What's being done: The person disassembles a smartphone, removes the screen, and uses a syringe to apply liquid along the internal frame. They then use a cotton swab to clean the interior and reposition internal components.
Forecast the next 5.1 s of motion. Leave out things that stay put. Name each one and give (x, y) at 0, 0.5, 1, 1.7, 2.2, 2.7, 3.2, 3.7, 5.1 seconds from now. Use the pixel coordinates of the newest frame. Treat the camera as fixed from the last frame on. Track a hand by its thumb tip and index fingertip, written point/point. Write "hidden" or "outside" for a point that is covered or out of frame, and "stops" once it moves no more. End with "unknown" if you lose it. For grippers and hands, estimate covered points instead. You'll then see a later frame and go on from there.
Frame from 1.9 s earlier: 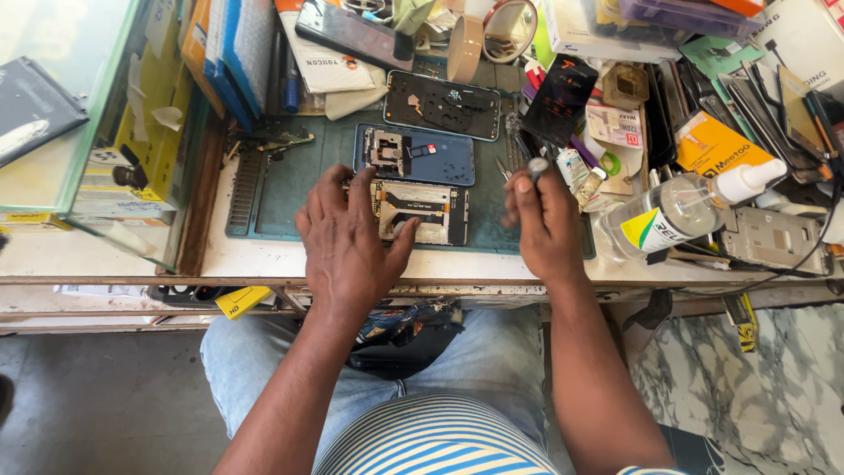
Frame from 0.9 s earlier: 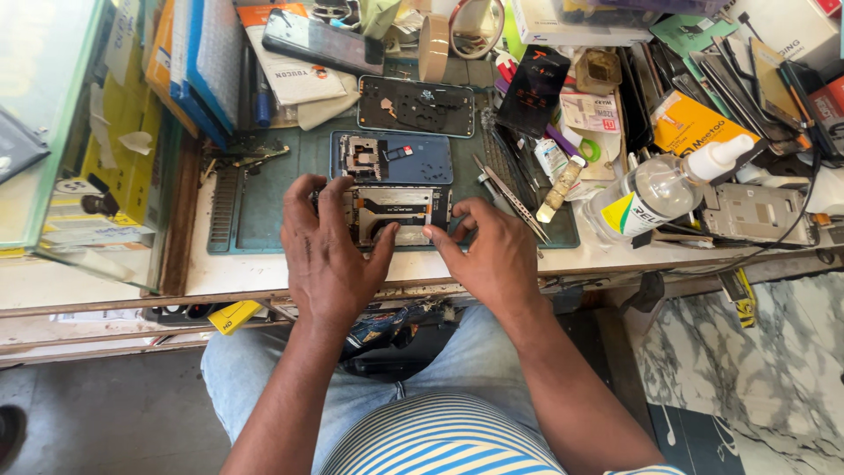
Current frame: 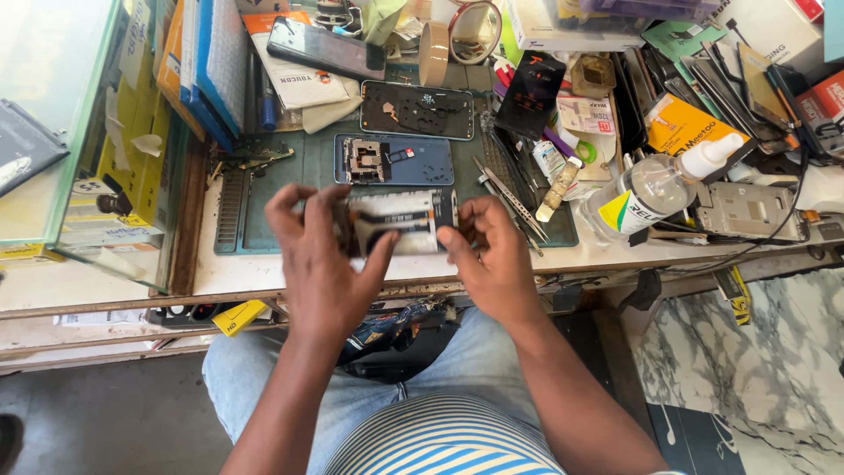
opened smartphone frame with flex cables: (393, 223) (386, 371) (389, 364) (391, 364) (402, 363) (412, 367) (414, 368) (414, 366) (386, 360)
long metal spudger: hidden hidden hidden hidden (513, 295) (528, 293) (526, 288) (519, 288) (459, 386)
small black speaker cover: (444, 218) (390, 324) (397, 312) (403, 319) (422, 333) (432, 340) (435, 341) (435, 338) (393, 306)
left hand: (389, 240)/(340, 190) (392, 340)/(399, 331) (390, 327)/(398, 319) (405, 342)/(395, 324) (430, 360)/(403, 332) (439, 366)/(410, 349) (442, 369)/(412, 349) (439, 364)/(411, 346) (389, 329)/(382, 325)
right hand: (442, 234)/(458, 221) (417, 320)/(414, 306) (528, 242)/(538, 234) (532, 259)/(532, 255) (463, 319)/(455, 307) (471, 328)/(460, 318) (474, 323)/(464, 318) (473, 318)/(463, 312) (414, 346)/(404, 334)

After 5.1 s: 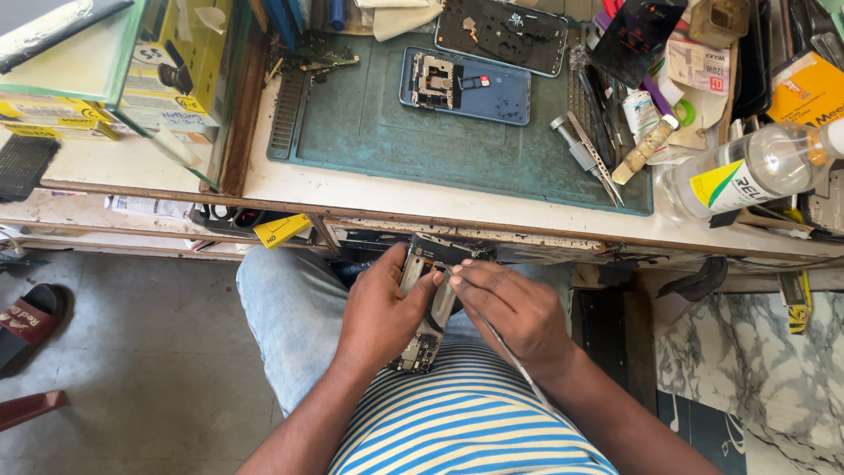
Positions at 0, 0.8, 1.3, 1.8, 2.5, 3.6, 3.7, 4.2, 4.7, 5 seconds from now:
long metal spudger: (504, 346) (488, 340) (533, 312) (565, 277) (567, 282) (560, 344) (556, 356) (583, 342) (580, 338) (576, 316)
small black speaker cover: (439, 252) (437, 251) (433, 248) (439, 250) (443, 252) (439, 264) (442, 268) (445, 278) (442, 288) (447, 293)
left hand: (436, 274)/(428, 269) (440, 270)/(433, 263) (439, 270)/(434, 259) (445, 275)/(440, 260) (450, 277)/(446, 261) (467, 291)/(446, 265) (472, 299)/(447, 272) (473, 305)/(453, 272) (474, 316)/(452, 274) (474, 331)/(458, 283)
right hand: (460, 296)/(454, 281) (455, 307)/(448, 284) (491, 286)/(490, 269) (504, 273)/(503, 261) (500, 275)/(503, 266) (490, 297)/(506, 287) (485, 297)/(502, 288) (509, 312)/(519, 306) (499, 316)/(514, 312) (506, 321)/(517, 316)

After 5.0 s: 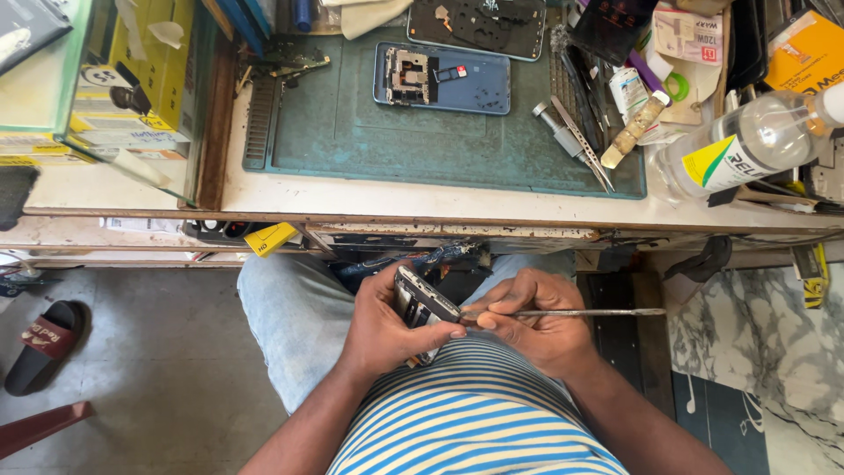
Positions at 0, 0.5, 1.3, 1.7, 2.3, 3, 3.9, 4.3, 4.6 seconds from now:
opened smartphone frame with flex cables: (422, 311) (428, 311) (442, 305) (452, 309) (447, 309) (432, 309) (420, 319) (433, 310) (434, 308)
long metal spudger: (563, 313) (554, 294) (560, 297) (580, 310) (552, 331) (504, 86) (573, 217) (542, 299) (546, 298)
small black speaker cover: (429, 296) (437, 298) (453, 291) (465, 300) (465, 290) (445, 37) (403, 53) stops
left hand: (459, 332)/(443, 284) (466, 335)/(447, 295) (478, 324)/(445, 272) (484, 338)/(444, 285) (491, 342)/(434, 281) (479, 326)/(423, 290) (427, 248)/(425, 267) (437, 244)/(441, 266) (441, 244)/(443, 259)
right hand: (492, 321)/(503, 315) (492, 320)/(504, 310) (503, 315)/(512, 304) (519, 320)/(524, 310) (480, 314)/(494, 306) (463, 55)/(464, 35) (515, 173)/(504, 168) (484, 279)/(474, 255) (487, 277)/(479, 253)

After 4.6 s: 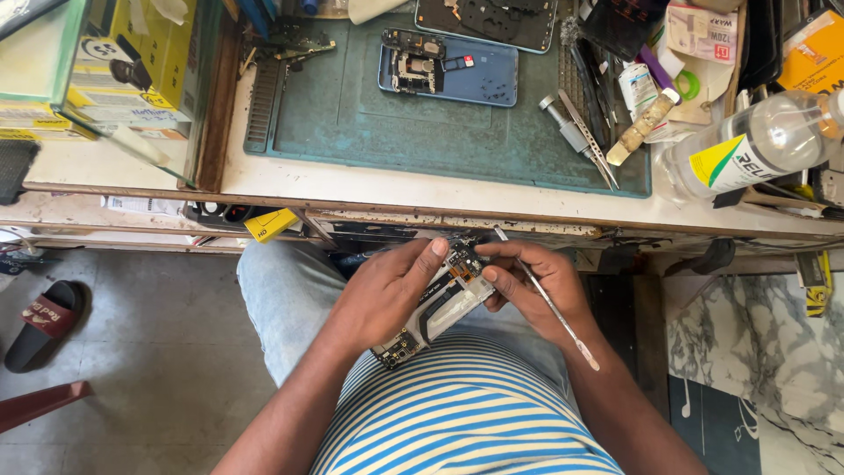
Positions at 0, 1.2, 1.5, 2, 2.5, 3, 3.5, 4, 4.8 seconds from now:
opened smartphone frame with flex cables: (433, 305) (442, 298) (444, 301) (446, 302) (454, 301) (455, 298) (454, 301) (447, 306) (447, 291)
long metal spudger: (546, 298) (556, 298) (557, 300) (561, 299) (539, 306) (529, 310) (510, 306) (517, 304) (535, 298)
left hand: (442, 241)/(443, 256) (435, 271)/(443, 260) (435, 273)/(446, 262) (436, 276)/(445, 264) (443, 284)/(446, 269) (447, 287)/(452, 273) (445, 286)/(450, 273) (438, 279)/(443, 264) (433, 266)/(439, 253)
right hand: (487, 275)/(479, 251) (501, 271)/(496, 257) (502, 273)/(497, 261) (505, 272)/(505, 259) (491, 286)/(498, 269) (488, 285)/(492, 267) (488, 283)/(491, 271) (490, 285)/(480, 258) (487, 294)/(505, 274)

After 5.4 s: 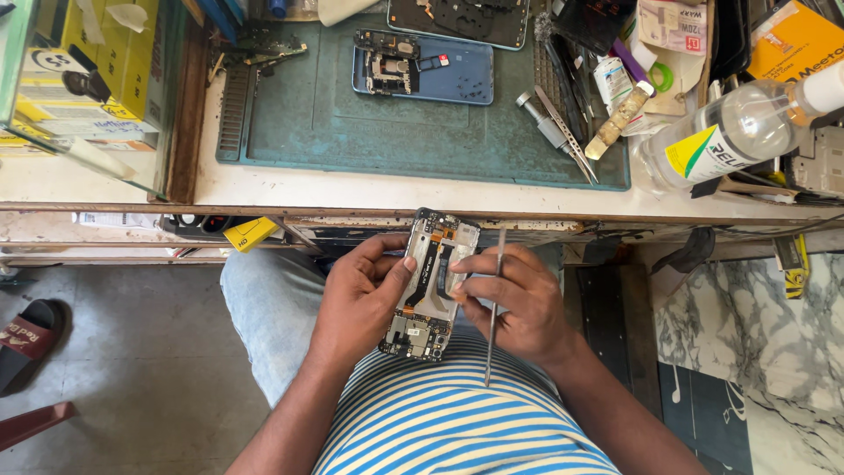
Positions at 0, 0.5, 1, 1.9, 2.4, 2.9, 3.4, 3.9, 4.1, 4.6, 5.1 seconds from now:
opened smartphone frame with flex cables: (429, 286) (428, 286) (435, 293) (442, 291) (437, 296) (441, 297) (439, 300) (439, 295) (440, 294) (452, 283) (462, 281)
long metal spudger: (494, 307) (490, 308) (523, 297) (555, 293) (519, 282) (512, 276) (506, 275) (506, 282) (506, 286) (509, 289) (512, 301)
left hand: (413, 261)/(419, 245) (412, 261)/(417, 246) (421, 268)/(427, 253) (424, 268)/(433, 254) (430, 273)/(433, 257) (431, 275)/(436, 259) (432, 276)/(436, 259) (431, 273)/(433, 256) (428, 272)/(432, 254) (431, 274)/(435, 250) (438, 280)/(441, 257)
right hand: (455, 301)/(462, 290) (445, 315)/(457, 293) (488, 277)/(502, 265) (516, 265)/(505, 245) (481, 269)/(466, 249) (481, 268)/(482, 253) (485, 266)/(483, 254) (485, 273)/(482, 260) (476, 274)/(480, 252) (479, 270)/(486, 253) (481, 274)/(493, 265)

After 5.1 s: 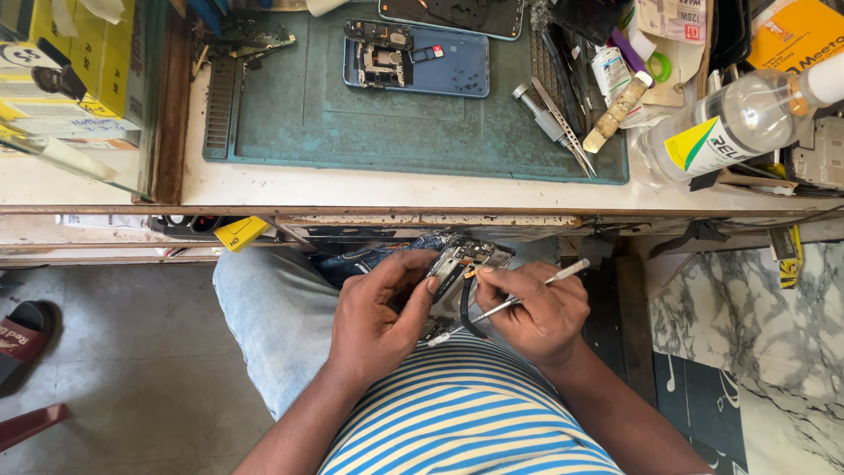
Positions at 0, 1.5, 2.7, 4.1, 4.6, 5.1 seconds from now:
opened smartphone frame with flex cables: (458, 282) (440, 286) (445, 310) (440, 324) (433, 331) (426, 326)
long metal spudger: (509, 302) (547, 282) (548, 272) (505, 301) (510, 291) (509, 287)
left hand: (433, 281)/(436, 257) (418, 264)/(422, 243) (398, 262)/(423, 230) (458, 367)/(451, 271) (450, 353)/(455, 280) (451, 338)/(442, 271)
right hand: (478, 274)/(489, 265) (508, 256)/(513, 238) (494, 254)/(511, 249) (455, 308)/(453, 253) (465, 283)/(464, 262) (458, 337)/(488, 266)

